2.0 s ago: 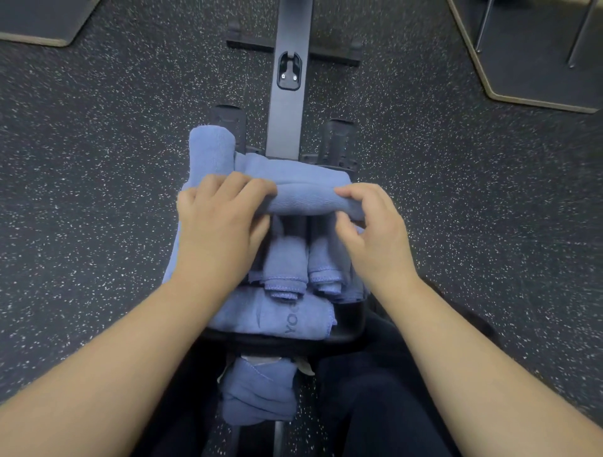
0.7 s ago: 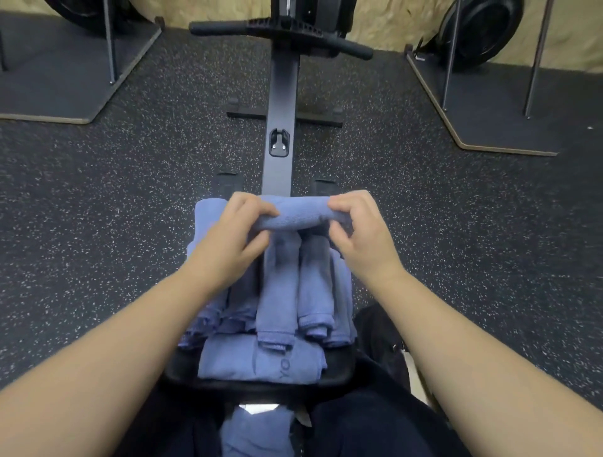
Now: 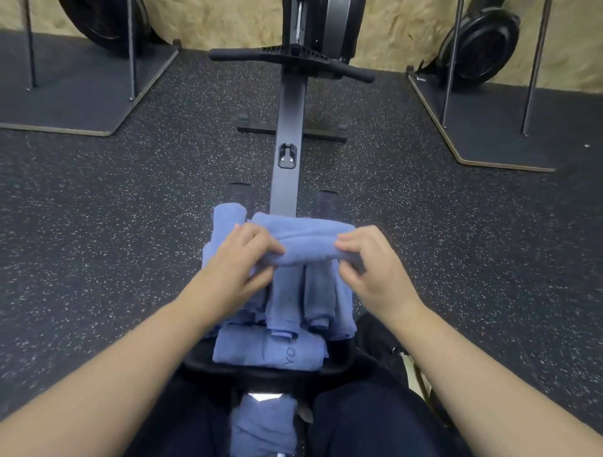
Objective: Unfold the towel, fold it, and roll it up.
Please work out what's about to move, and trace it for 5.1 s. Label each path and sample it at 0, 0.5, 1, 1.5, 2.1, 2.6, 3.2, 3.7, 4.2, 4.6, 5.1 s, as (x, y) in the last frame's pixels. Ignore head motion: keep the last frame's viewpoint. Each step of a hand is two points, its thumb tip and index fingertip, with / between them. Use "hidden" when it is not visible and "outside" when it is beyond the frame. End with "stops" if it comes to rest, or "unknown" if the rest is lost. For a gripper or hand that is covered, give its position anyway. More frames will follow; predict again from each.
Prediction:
blue towel with printed logo: (303, 242) (295, 284) (293, 281) (291, 280) (294, 280) (292, 278) (292, 275) (291, 273) (293, 269) (289, 263) (289, 260)
left hand: (271, 267)/(283, 252) (263, 340)/(273, 329) (262, 333)/(266, 325) (264, 319)/(263, 314) (289, 315)/(278, 311) (291, 313)/(276, 314) (285, 338)/(279, 310) (273, 309)/(277, 297) (277, 290)/(273, 289) (273, 297)/(269, 280) (272, 279)/(271, 275)
right hand: (346, 253)/(340, 237) (338, 337)/(332, 325) (329, 327)/(325, 315) (327, 313)/(326, 322) (323, 310)/(324, 315) (323, 322)/(313, 320) (318, 314)/(308, 304) (313, 311)/(310, 298) (320, 302)/(310, 285) (315, 290)/(304, 274) (307, 292)/(303, 273)

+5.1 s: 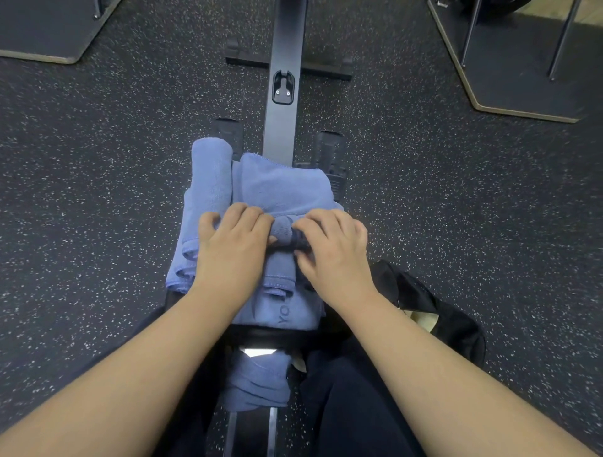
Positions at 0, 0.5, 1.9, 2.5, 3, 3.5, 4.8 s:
blue towel with printed logo: (284, 209) (285, 205) (287, 210) (294, 246) (296, 252) (298, 245) (292, 223)
left hand: (264, 231)/(262, 227) (273, 231)/(270, 214) (253, 227)/(269, 203) (249, 270)/(269, 241) (249, 283)/(268, 253) (268, 274)/(277, 254) (260, 258)/(276, 232)
right hand: (304, 247)/(300, 225) (307, 232)/(298, 215) (335, 233)/(313, 201) (339, 274)/(316, 241) (332, 267)/(318, 246) (335, 240)/(328, 232) (304, 231)/(301, 211)

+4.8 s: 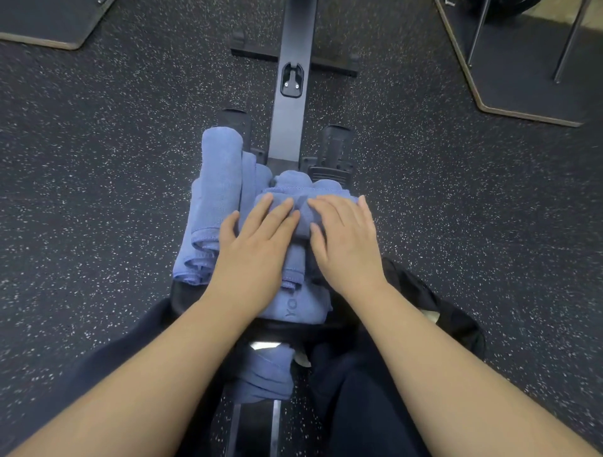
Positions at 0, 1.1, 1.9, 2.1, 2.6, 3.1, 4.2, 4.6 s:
blue towel with printed logo: (303, 216) (328, 265) (345, 228) (343, 229) (318, 209) (282, 187) (267, 186) (266, 187)
left hand: (271, 250)/(286, 224) (300, 258)/(326, 216) (271, 280)/(285, 248) (269, 280)/(285, 246) (240, 223)/(226, 179) (240, 216)/(216, 169) (227, 205)/(230, 172) (227, 208)/(228, 174)
right hand: (315, 224)/(312, 204) (314, 262)/(332, 233) (338, 239)/(359, 218) (335, 240)/(356, 219) (303, 225)/(324, 202) (268, 200)/(289, 177) (262, 194)/(278, 181) (253, 196)/(277, 160)

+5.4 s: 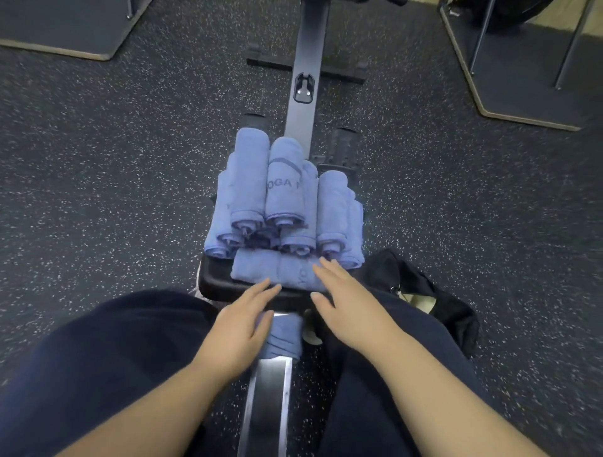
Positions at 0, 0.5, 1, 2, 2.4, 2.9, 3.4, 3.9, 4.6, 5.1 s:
blue microfiber towel: (280, 336) (281, 335) (280, 337) outside hidden hidden hidden hidden hidden hidden
left hand: (274, 312)/(282, 285) (275, 336)/(293, 316) (289, 333)/(285, 321) unknown
right hand: (312, 291)/(312, 258) (320, 296)/(321, 270) (297, 318)/(288, 300) unknown

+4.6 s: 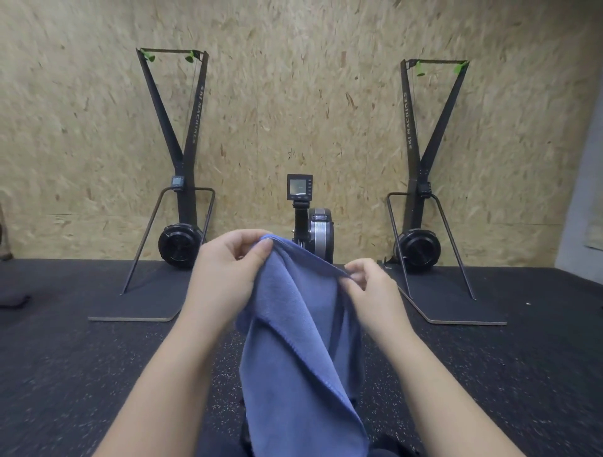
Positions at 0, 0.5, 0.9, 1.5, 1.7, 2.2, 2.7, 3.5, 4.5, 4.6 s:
blue microfiber towel: (300, 349) (316, 374) (307, 368) (309, 359) (317, 384) (316, 381) (316, 390) (323, 388) (340, 360) (338, 355)
left hand: (269, 240)/(277, 238) (304, 276)/(314, 262) (294, 261)/(303, 263) (268, 261)/(275, 257) (304, 277)/(310, 282) (315, 297)/(322, 298) (331, 302)/(329, 306) (326, 302)/(315, 309) (253, 302)/(253, 291) (246, 304)/(248, 292)
right hand: (341, 274)/(341, 269) (307, 275)/(305, 251) (325, 272)/(327, 248) (340, 262)/(349, 277) (318, 274)/(324, 288) (331, 283)/(324, 286) (332, 286)/(318, 288) (326, 301)/(306, 302) (444, 285)/(429, 285) (439, 284)/(426, 284)

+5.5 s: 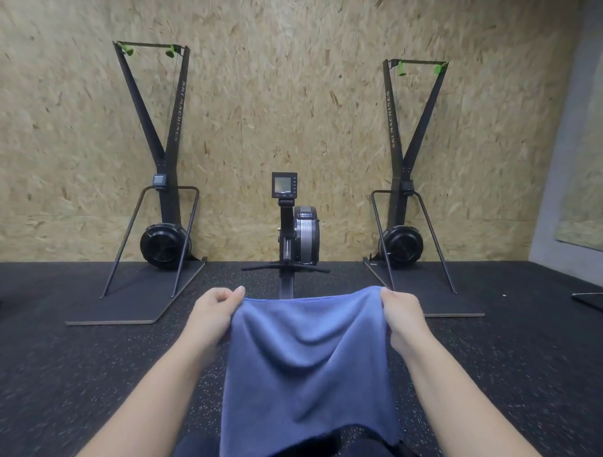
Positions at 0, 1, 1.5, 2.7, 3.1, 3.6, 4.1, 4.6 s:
blue microfiber towel: (308, 367) (300, 385) (317, 383) (302, 355) (292, 376) (274, 355) (270, 326) (267, 321)
left hand: (244, 286)/(237, 301) (309, 296)/(300, 300) (308, 291)/(302, 293) (275, 319)/(268, 317) (261, 336)/(271, 321) (245, 328)/(250, 324) (243, 310)/(248, 307) (247, 299)/(249, 296)
right hand: (383, 295)/(377, 301) (314, 298)/(299, 301) (308, 296)/(301, 297) (348, 294)/(344, 298) (328, 339)/(324, 331) (305, 327)/(304, 327) (297, 306)/(295, 304) (291, 294)/(291, 295)

